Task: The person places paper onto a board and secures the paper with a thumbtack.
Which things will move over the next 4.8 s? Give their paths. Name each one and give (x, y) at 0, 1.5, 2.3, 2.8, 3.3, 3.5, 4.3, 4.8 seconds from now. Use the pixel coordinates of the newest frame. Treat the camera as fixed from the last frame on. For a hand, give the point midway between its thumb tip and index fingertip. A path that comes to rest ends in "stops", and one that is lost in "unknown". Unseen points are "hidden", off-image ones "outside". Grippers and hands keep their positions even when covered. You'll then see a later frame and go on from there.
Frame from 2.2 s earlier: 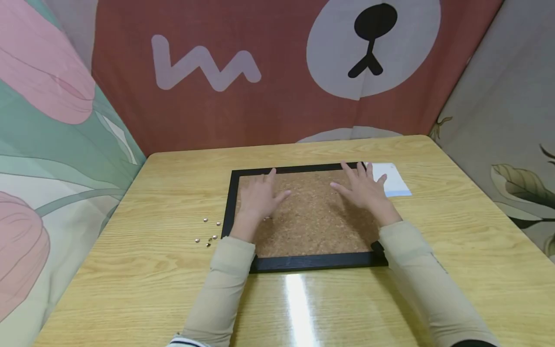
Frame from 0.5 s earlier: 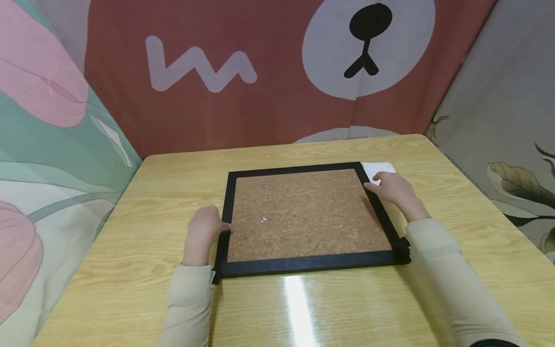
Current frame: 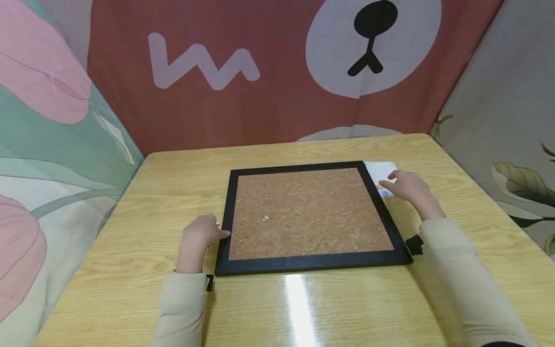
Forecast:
white note paper with blue border: (383, 178) (386, 177) (385, 176) (386, 175) (392, 161) (388, 156) (352, 158) (320, 165)
right hand: (388, 181) (401, 187) (406, 187) (407, 183) (410, 171) (406, 163) (369, 165) (338, 174)

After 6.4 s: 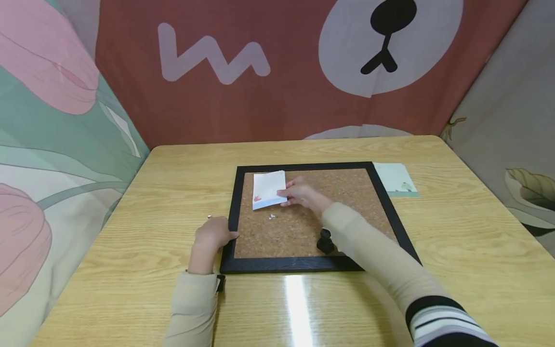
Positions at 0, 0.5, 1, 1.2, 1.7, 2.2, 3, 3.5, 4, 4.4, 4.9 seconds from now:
white note paper with blue border: (270, 190) (264, 190) (262, 191) stops
right hand: (280, 193) (273, 191) (275, 200) (268, 195) (262, 198) (259, 199) (256, 198) (258, 195) (260, 191) unknown

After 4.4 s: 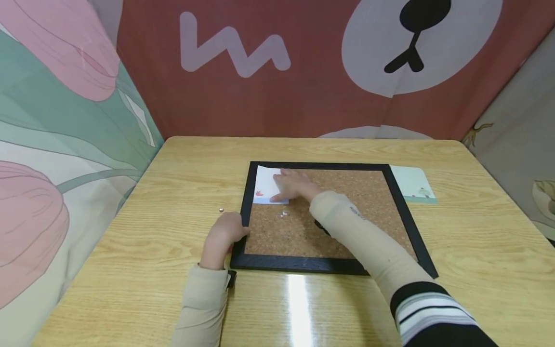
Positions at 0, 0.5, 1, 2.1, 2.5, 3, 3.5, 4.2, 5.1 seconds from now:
left hand: (246, 233) (246, 234) (246, 234) (242, 233) (227, 216) (222, 209) stops

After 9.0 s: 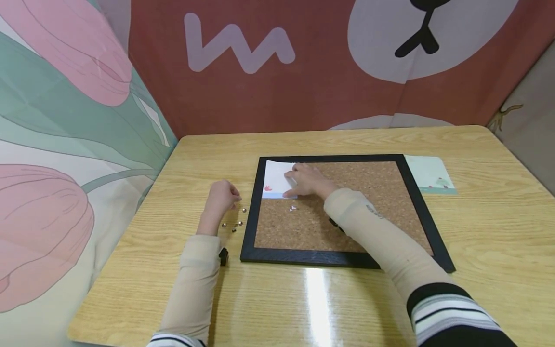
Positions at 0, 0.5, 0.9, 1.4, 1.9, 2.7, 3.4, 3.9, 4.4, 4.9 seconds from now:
silver thumbtack: (239, 200) (261, 182) (275, 171) (276, 173) (279, 174) stops
left hand: (242, 199) (262, 184) (275, 173) (278, 174) (281, 177) stops

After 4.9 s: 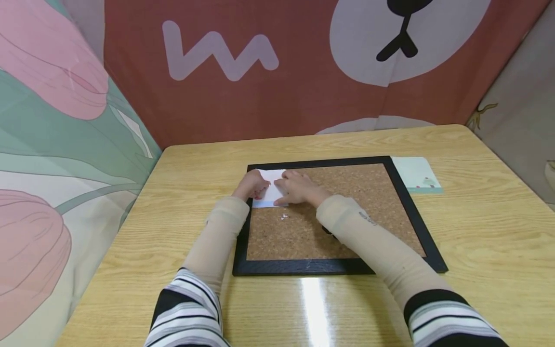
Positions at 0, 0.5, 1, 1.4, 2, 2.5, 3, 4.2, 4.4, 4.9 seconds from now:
right hand: (275, 193) (275, 193) (275, 193) (276, 193) (276, 193) (279, 193) (337, 154) (428, 174) (426, 176) (424, 183)

